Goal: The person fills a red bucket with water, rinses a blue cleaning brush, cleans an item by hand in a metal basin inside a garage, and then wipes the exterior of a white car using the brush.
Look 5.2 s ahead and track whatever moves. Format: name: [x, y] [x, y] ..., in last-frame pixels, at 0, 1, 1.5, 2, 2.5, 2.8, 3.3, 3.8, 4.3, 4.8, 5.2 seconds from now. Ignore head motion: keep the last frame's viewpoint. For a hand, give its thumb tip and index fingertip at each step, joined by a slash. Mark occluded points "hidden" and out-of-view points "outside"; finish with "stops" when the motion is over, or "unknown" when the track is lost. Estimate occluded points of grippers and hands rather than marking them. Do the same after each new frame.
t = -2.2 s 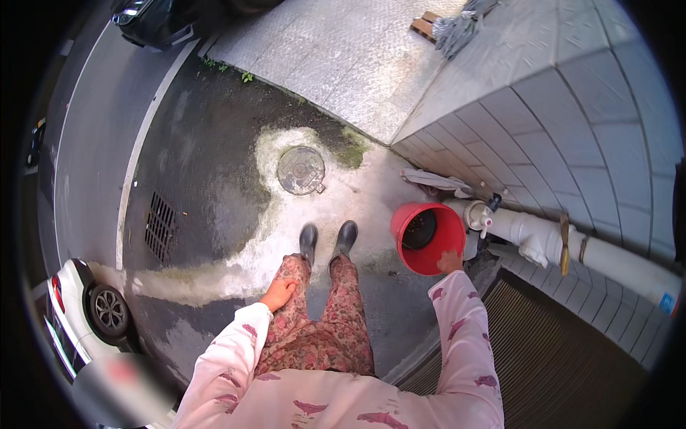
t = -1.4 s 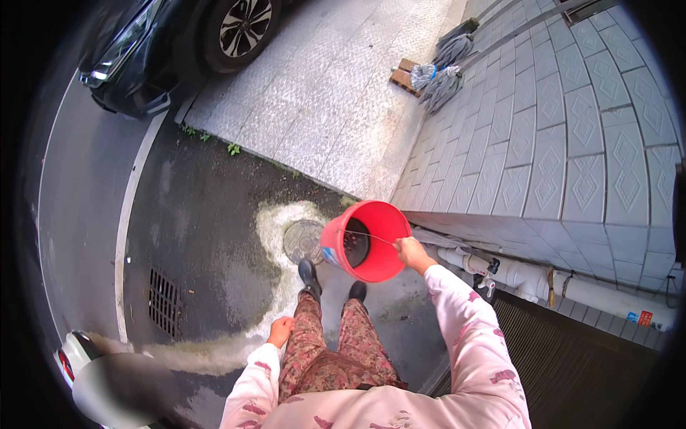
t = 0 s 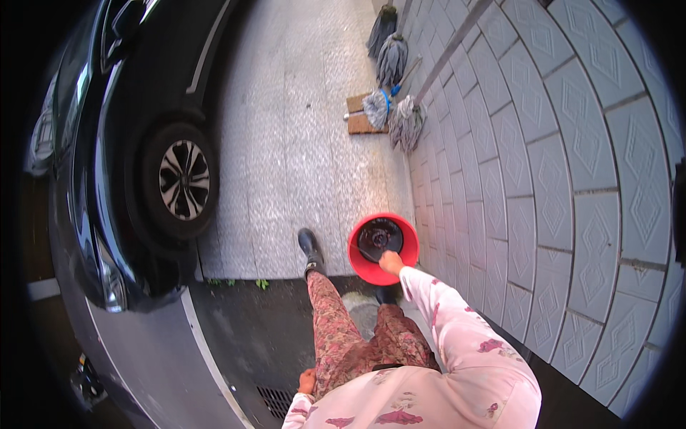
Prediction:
red plastic bucket: [383, 248] [383, 246] [383, 246] [383, 246] [383, 246] [383, 246] [383, 246] [396, 240] [400, 280] [435, 318] [472, 318]
blue long-handled cleaning brush: [385, 103] [385, 103] [383, 108] [362, 118] [330, 156] [322, 194] [301, 265] [305, 309] [321, 343] [366, 359] [400, 367]
left hand: [315, 369]/[319, 370] [257, 196]/[263, 198] [251, 174]/[256, 180] [256, 146]/[260, 153] [255, 120]/[257, 125] [275, 122]/[276, 128] [318, 220]/[319, 219] [380, 254]/[389, 239] [401, 295]/[400, 292] [445, 306]/[445, 306] [466, 323]/[468, 321]
right hand: [382, 258]/[383, 260] [402, 77]/[405, 73] [403, 90]/[407, 89] [370, 121]/[373, 122] [316, 152]/[316, 163] [293, 190]/[288, 204] [268, 277]/[264, 284] [282, 322]/[275, 329] [307, 355]/[304, 362] [363, 379]/[360, 384] [400, 392]/[398, 397]

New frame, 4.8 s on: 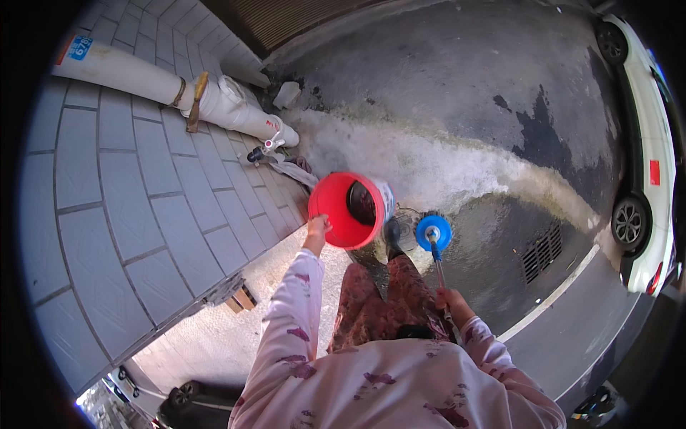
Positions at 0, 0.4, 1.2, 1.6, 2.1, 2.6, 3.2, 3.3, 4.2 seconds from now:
red plastic bucket: [349, 210] [339, 148] [323, 123] stops
blue long-handled cleaning brush: [434, 248] [437, 202] [425, 157] [427, 152] [425, 154] [422, 159] [427, 158] [423, 158] [342, 156]
left hand: [326, 215]/[325, 216] [346, 160]/[341, 158] [304, 122]/[298, 106] [277, 142]/[274, 138] [280, 131]/[275, 136] [272, 131]/[270, 142] [270, 132]/[267, 141] stops
right hand: [436, 290]/[442, 294] [449, 248]/[457, 251] [454, 184]/[466, 184] [457, 177]/[468, 176] [452, 178]/[463, 177] [450, 182]/[461, 180] [457, 183]/[469, 182] [459, 184]/[471, 183] [415, 170]/[429, 175]

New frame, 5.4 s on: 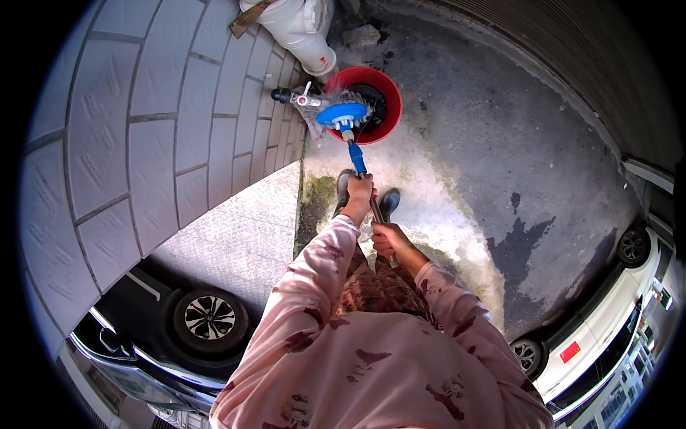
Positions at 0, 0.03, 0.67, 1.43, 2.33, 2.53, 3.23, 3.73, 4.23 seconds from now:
blue long-handled cleaning brush: [350, 139] [349, 140] [348, 140] [351, 132] [339, 134] [335, 139] [347, 134] [351, 134] [353, 137]
right hand: [374, 223]/[382, 233] [374, 224]/[383, 234] [376, 232]/[382, 239] [379, 221]/[385, 225] [373, 216]/[381, 212] [371, 219]/[380, 214] [366, 208]/[373, 213] [377, 208]/[387, 213] [377, 213]/[387, 216]

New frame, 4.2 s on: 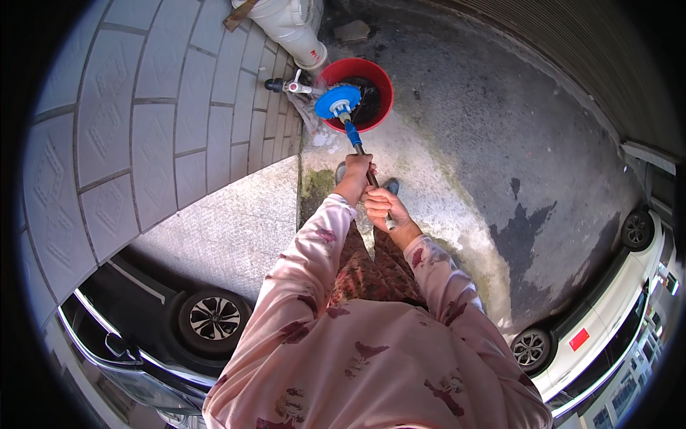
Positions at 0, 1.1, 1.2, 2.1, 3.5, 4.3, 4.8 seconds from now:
blue long-handled cleaning brush: [346, 121] [339, 117] [339, 117] [353, 141] [397, 98] [392, 101] [386, 102]
left hand: [371, 154]/[370, 157] [362, 155]/[363, 157] [361, 155]/[363, 159] [302, 126]/[307, 123] [304, 110]/[299, 86] [311, 111]/[307, 86] [315, 104]/[315, 79]
right hand: [373, 191]/[382, 194] [368, 195]/[377, 196] [369, 196]/[378, 197] [402, 247]/[406, 245] [424, 186]/[429, 181] [401, 182]/[405, 181] [397, 186]/[404, 183]

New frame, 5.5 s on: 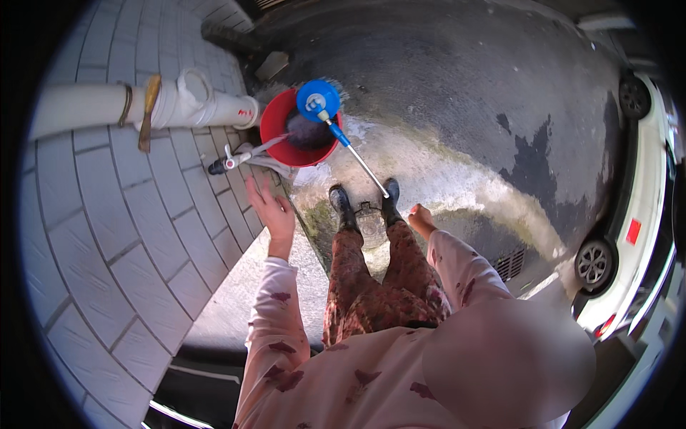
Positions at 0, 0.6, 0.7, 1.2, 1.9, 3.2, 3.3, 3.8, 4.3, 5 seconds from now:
left hand: [280, 197]/[270, 177] [411, 189]/[421, 171] [433, 173]/[441, 156] [490, 127]/[491, 116] [608, 98]/[610, 97] [618, 61]/[617, 62] [614, 61]/[613, 61] [618, 48]/[617, 50] [624, 44]/[625, 47] [616, 24]/[616, 25]
right hand: [413, 214]/[415, 211] [470, 251]/[468, 253] [484, 247]/[479, 249] [518, 236]/[515, 236] [566, 192]/[566, 191] [627, 125]/[626, 124] [630, 118]/[630, 118] [629, 96]/[629, 98] [634, 92]/[634, 91] [630, 55]/[631, 55]

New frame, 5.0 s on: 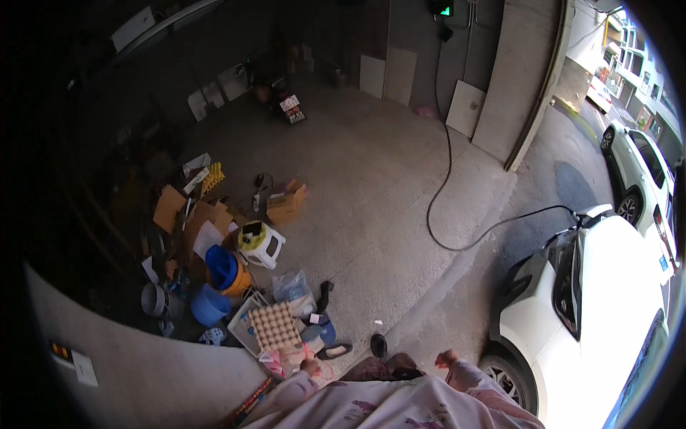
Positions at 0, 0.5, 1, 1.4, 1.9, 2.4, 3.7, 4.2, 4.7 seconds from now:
metal basin: [336, 75] [336, 75] [336, 75] [336, 75] [336, 75] [336, 75] [336, 75] [353, 72] [355, 74]
left hand: [316, 362]/[319, 364] [319, 239]/[319, 242] [310, 228]/[310, 232] [327, 146]/[326, 150] [313, 135]/[313, 138] [313, 101]/[312, 103] [330, 76]/[329, 77] [339, 61]/[338, 63] [340, 61]/[340, 63]
right hand: [436, 356]/[435, 359] [427, 292]/[426, 296] [388, 163]/[387, 166] [395, 164]/[393, 165] [377, 116]/[375, 117] [363, 98]/[361, 98] [353, 74]/[354, 75] [351, 79]/[350, 80] [354, 80]/[354, 81]

